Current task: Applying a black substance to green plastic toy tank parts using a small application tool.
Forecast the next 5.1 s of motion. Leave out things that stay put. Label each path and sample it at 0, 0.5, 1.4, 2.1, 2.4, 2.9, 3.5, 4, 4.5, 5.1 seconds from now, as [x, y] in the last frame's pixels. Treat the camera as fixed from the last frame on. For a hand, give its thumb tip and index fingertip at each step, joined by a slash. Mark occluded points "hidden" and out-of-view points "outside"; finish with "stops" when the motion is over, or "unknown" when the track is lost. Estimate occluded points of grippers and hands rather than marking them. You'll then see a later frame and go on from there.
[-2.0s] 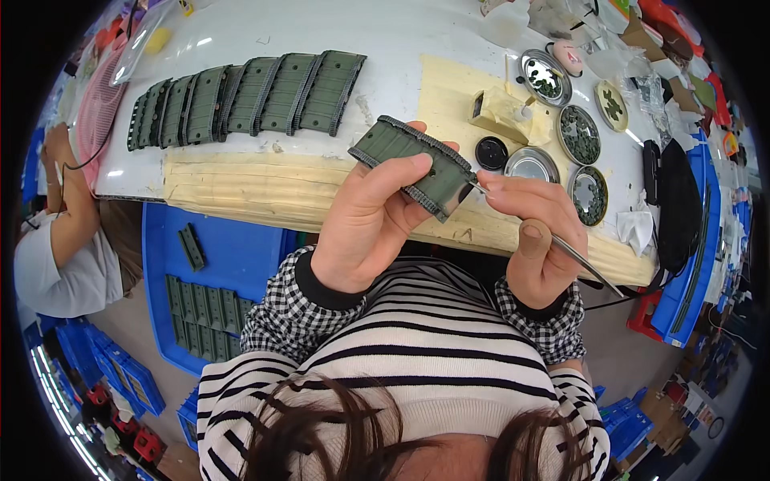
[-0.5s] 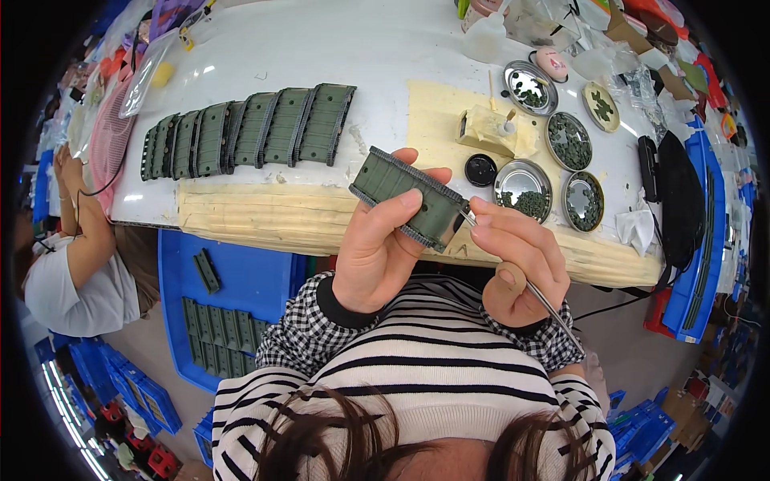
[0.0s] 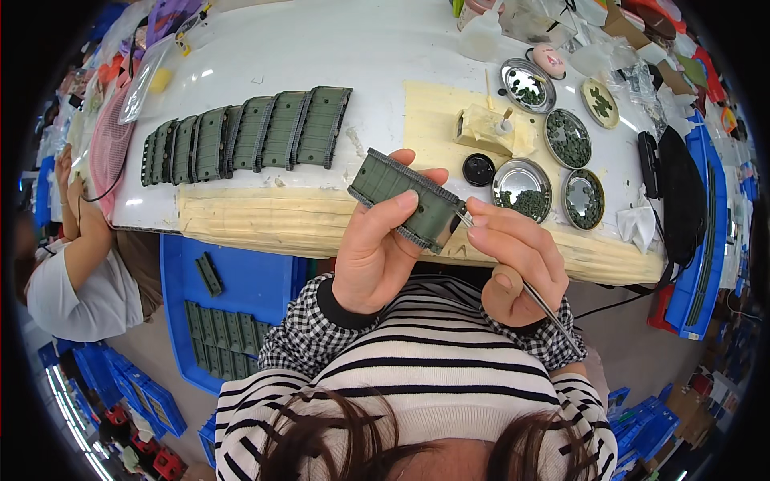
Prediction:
green toy tank chassis: [407, 200] [385, 190] [414, 199] [449, 220] [444, 214] [441, 208] [441, 207] [408, 183] [405, 179] [402, 176]
metal tweezers: [525, 284] [581, 213] [576, 195] [522, 291] [544, 232] [540, 224] [543, 222] [545, 190] stops
left hand: [403, 196]/[405, 153] [386, 185]/[387, 150] [404, 187]/[422, 187] [441, 197]/[457, 220] [435, 191]/[460, 209] [434, 191]/[460, 204] [440, 198]/[466, 197] [398, 189]/[389, 129] [390, 180]/[382, 129] [385, 175]/[380, 125]
right hand: [480, 264]/[474, 228] [552, 198]/[543, 200] [551, 178]/[543, 173] [469, 261]/[470, 227] [507, 225]/[484, 203] [497, 213]/[476, 198] [511, 203]/[480, 198] [511, 171]/[502, 162] stops

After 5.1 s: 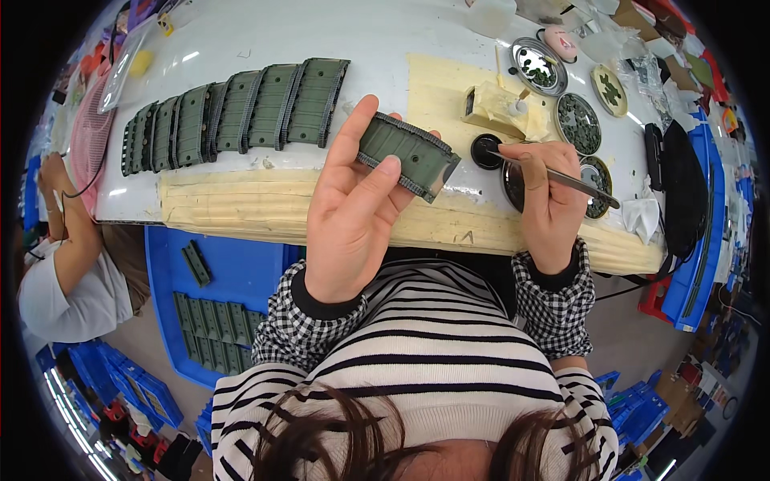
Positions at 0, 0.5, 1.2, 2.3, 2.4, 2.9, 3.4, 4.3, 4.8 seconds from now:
green toy tank chassis: [407, 156] [425, 160] [424, 160] [421, 152] [414, 148] [425, 157] [459, 215] [449, 258] [419, 231]
metal tweezers: [556, 176] [547, 250] [538, 251] [554, 259] [582, 249] [581, 288] [555, 275] [649, 240] [585, 120]
left hand: [388, 156]/[381, 100] [401, 158]/[402, 104] [401, 161]/[401, 108] [396, 155]/[381, 87] [380, 141]/[369, 81] [363, 131]/[409, 120] [396, 174]/[447, 150] [434, 306]/[475, 223] [423, 235]/[443, 188]
right hand: [520, 156]/[509, 149] [499, 225]/[482, 206] [489, 226]/[476, 206] [546, 276]/[510, 197] [596, 279]/[541, 184] [576, 286]/[551, 216] [499, 244]/[537, 255] [654, 172]/[643, 146] [586, 122]/[586, 112]

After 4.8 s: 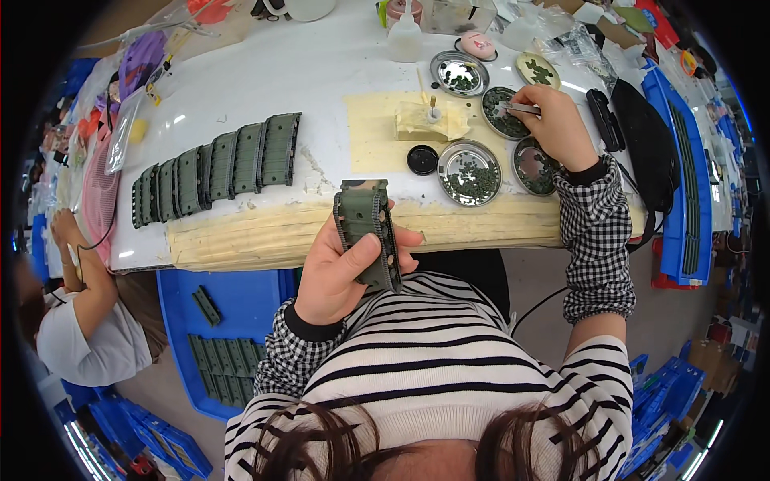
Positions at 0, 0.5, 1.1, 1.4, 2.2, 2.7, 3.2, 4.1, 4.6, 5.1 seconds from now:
green toy tank chassis: [367, 234] [395, 226] [399, 228] [390, 224] [399, 230] [384, 214] [379, 206] [391, 213] stops
metal tweezers: [521, 108] [556, 193] [472, 272] [465, 258] [454, 272] [561, 188] [552, 185] [558, 186] [550, 189] [547, 188]
left hand: [367, 236]/[384, 198] [411, 217]/[396, 173] [401, 212]/[417, 223] [390, 216]/[405, 216] [406, 245]/[360, 165] [394, 214]/[353, 146] [389, 208]/[358, 145] [399, 220]/[390, 161] stops
right hand: [522, 110]/[520, 101] [501, 177]/[502, 161] [431, 224]/[420, 202] [418, 216]/[417, 198] [448, 218]/[431, 194] [550, 160]/[551, 151] [545, 164]/[546, 158] [550, 166]/[552, 159] stops

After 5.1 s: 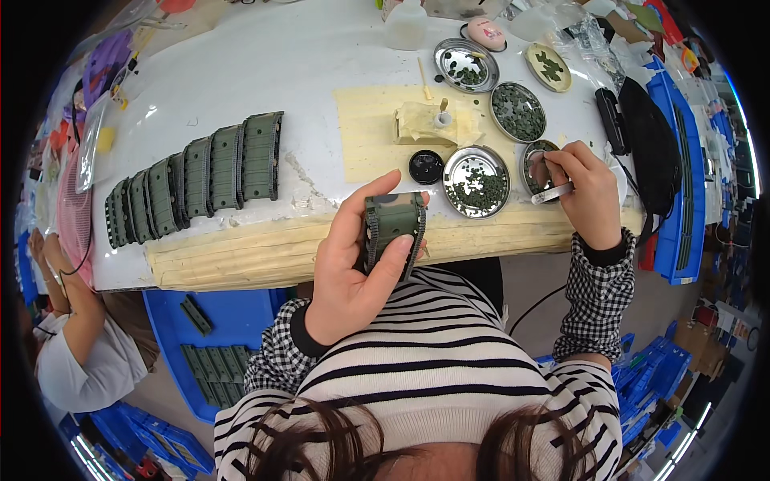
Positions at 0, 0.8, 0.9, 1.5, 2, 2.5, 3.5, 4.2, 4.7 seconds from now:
green toy tank chassis: [393, 233] [399, 227] [404, 228] [404, 228] [409, 228] [381, 227] hidden [378, 221] [376, 237]
metal tweezers: [553, 192] [574, 223] [522, 274] [465, 285] [461, 295] [514, 166] [526, 200] [483, 158] [519, 225]
small needle applicator: [444, 106] [444, 106] [444, 106] [444, 106] [444, 106] [444, 106] [432, 172] [451, 109] [428, 184]
left hand: [402, 239]/[392, 174] [404, 239]/[394, 176] [407, 239]/[401, 175] [410, 246]/[400, 168] [410, 248]/[394, 169] [391, 220]/[387, 165] unknown
right hand: [559, 169]/[555, 161] [524, 188]/[530, 177] [464, 216]/[468, 195] [428, 221]/[420, 197] [430, 231]/[413, 204] [472, 122]/[474, 99] [456, 161]/[442, 148] [470, 111]/[475, 98] [442, 174]/[436, 165]

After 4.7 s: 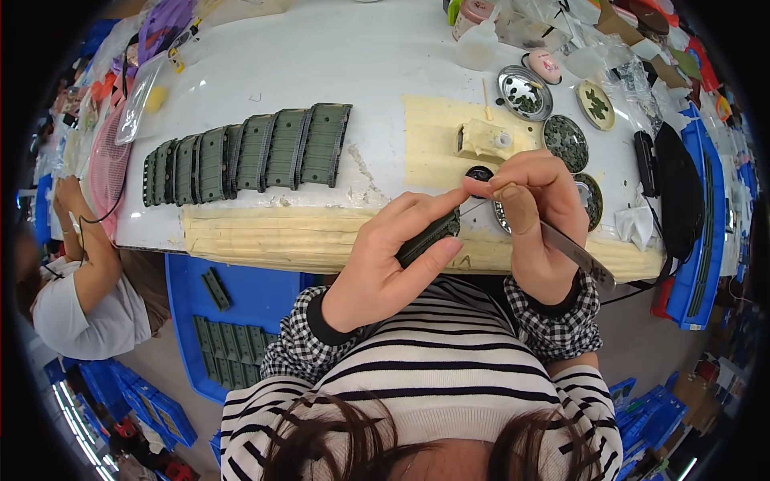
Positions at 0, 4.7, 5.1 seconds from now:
left hand: [448, 245]/[463, 190] [175, 169]/[152, 170] [288, 351]/[247, 328]

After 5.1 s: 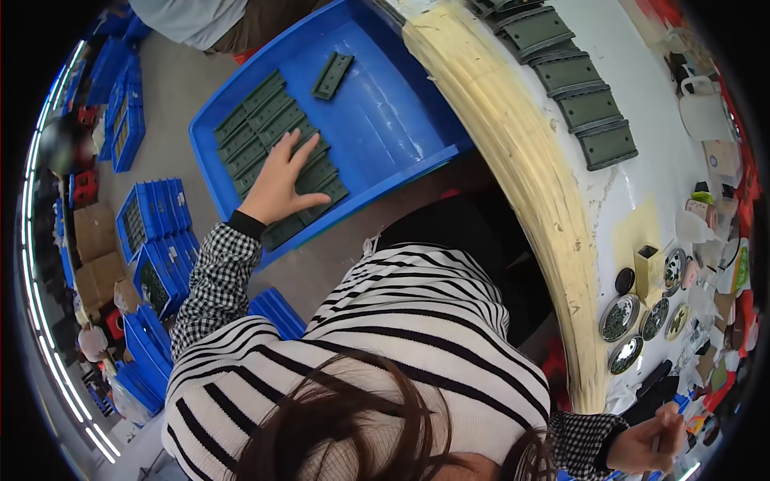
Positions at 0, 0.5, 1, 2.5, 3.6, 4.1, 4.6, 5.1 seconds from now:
metal tweezers: hidden [636, 458] [627, 473] [615, 460] [626, 451] [605, 471] [614, 459] [624, 448]
bunch of green toy tank chassis: [322, 184] [323, 176] [318, 143] [662, 118] stops
bunch of green toy tank chassis: [286, 127] [286, 127] [286, 127] hidden [287, 119] [290, 101] [615, 12] [619, 51]
left hand: [326, 192]/[321, 134] [333, 198]/[326, 152] [329, 164]/[309, 132] [659, 81]/[647, 79] [305, 141]/[289, 102] [303, 107]/[285, 90] outside [605, 1]/[594, 1]
right hand: [667, 464]/[683, 419] [649, 469]/[668, 411] [645, 462]/[651, 407] [631, 464]/[628, 414] [644, 444]/[634, 384] [627, 461]/[617, 399] [629, 466]/[620, 408] [642, 447]/[627, 390]

